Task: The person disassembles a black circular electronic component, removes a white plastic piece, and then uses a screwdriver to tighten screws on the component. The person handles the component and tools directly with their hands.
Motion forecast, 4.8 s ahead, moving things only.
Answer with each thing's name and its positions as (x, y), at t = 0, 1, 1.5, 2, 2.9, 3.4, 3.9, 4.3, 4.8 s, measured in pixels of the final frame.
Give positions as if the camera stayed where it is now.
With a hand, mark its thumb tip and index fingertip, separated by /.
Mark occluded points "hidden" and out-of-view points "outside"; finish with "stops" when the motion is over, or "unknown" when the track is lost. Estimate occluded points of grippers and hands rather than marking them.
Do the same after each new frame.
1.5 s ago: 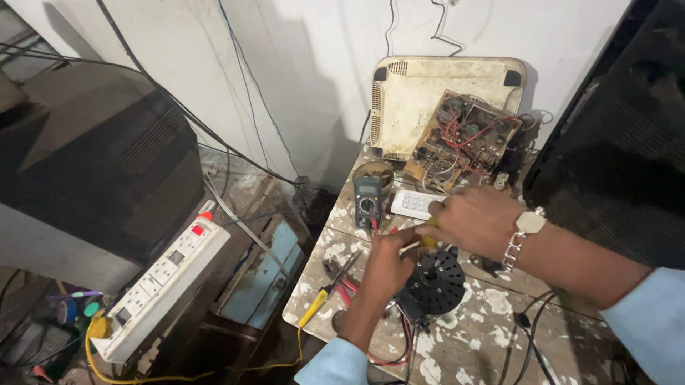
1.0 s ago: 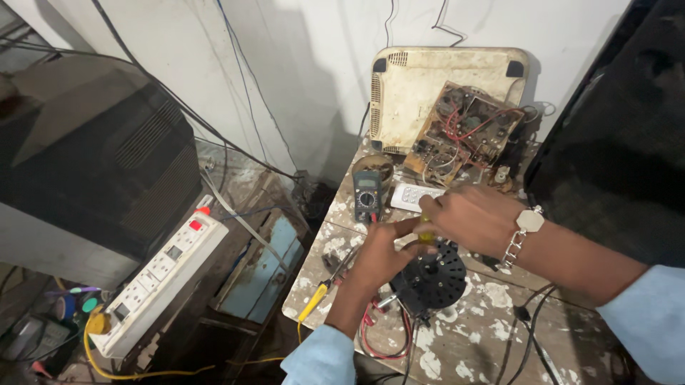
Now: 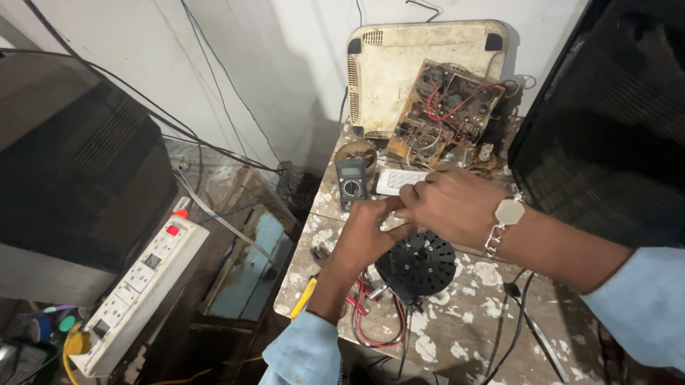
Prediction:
left hand: (418, 227)/(411, 206) (403, 234)/(408, 209) (399, 230)/(419, 192) (422, 237)/(420, 201) (418, 237)/(414, 208) (408, 239)/(411, 215) (415, 239)/(415, 220) (417, 235)/(423, 213) (421, 236)/(419, 218)
right hand: (410, 222)/(420, 199) (427, 220)/(420, 203) (416, 226)/(405, 199) (421, 231)/(426, 201) (422, 216)/(424, 194) (426, 221)/(418, 200) (441, 219)/(411, 201) (424, 230)/(441, 202) (419, 234)/(432, 203)

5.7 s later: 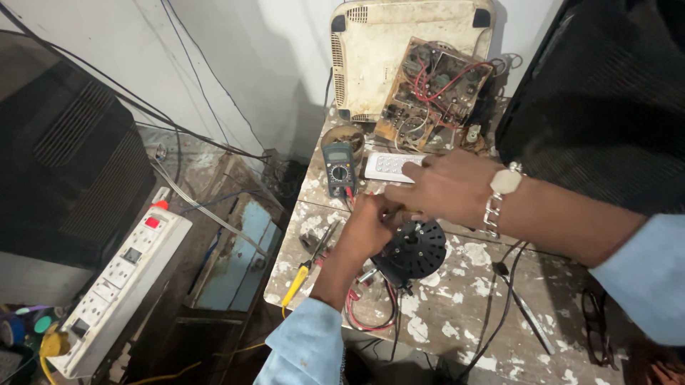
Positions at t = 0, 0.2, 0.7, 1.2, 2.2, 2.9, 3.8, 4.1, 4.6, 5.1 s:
yellow-handled screwdriver: (408, 203) (408, 203) (403, 206) (410, 204) (421, 213) (428, 230) (427, 221) (426, 218) hidden hidden
left hand: (410, 213)/(408, 205) (404, 219)/(406, 205) (402, 217)/(405, 204) (415, 261)/(392, 196) (427, 282)/(393, 217) (427, 284)/(388, 218) (428, 278)/(391, 215) (428, 280)/(388, 216) (431, 280)/(393, 216) (431, 281)/(397, 219)
right hand: (410, 216)/(401, 190) (415, 210)/(415, 185) (409, 218)/(394, 191) (423, 200)/(417, 181) (426, 216)/(427, 197) (449, 215)/(447, 209) (454, 212)/(454, 211) (424, 211)/(441, 195) (453, 222)/(447, 213) (432, 217)/(434, 212)

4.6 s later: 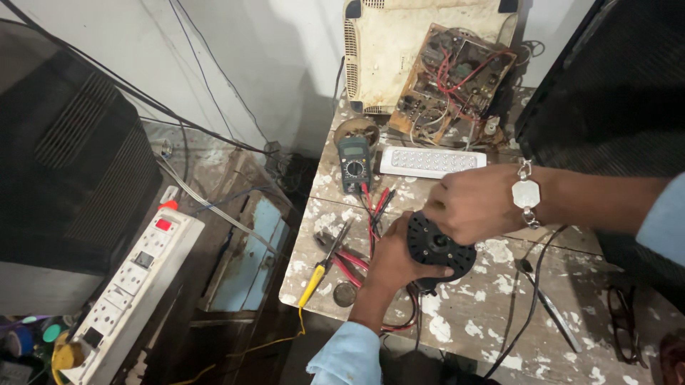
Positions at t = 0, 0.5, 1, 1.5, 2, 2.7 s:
right hand: (476, 218)/(470, 210) (453, 213)/(454, 208) (461, 214)/(436, 209) (475, 232)/(472, 225) (448, 217)/(449, 212) (464, 219)/(477, 201)

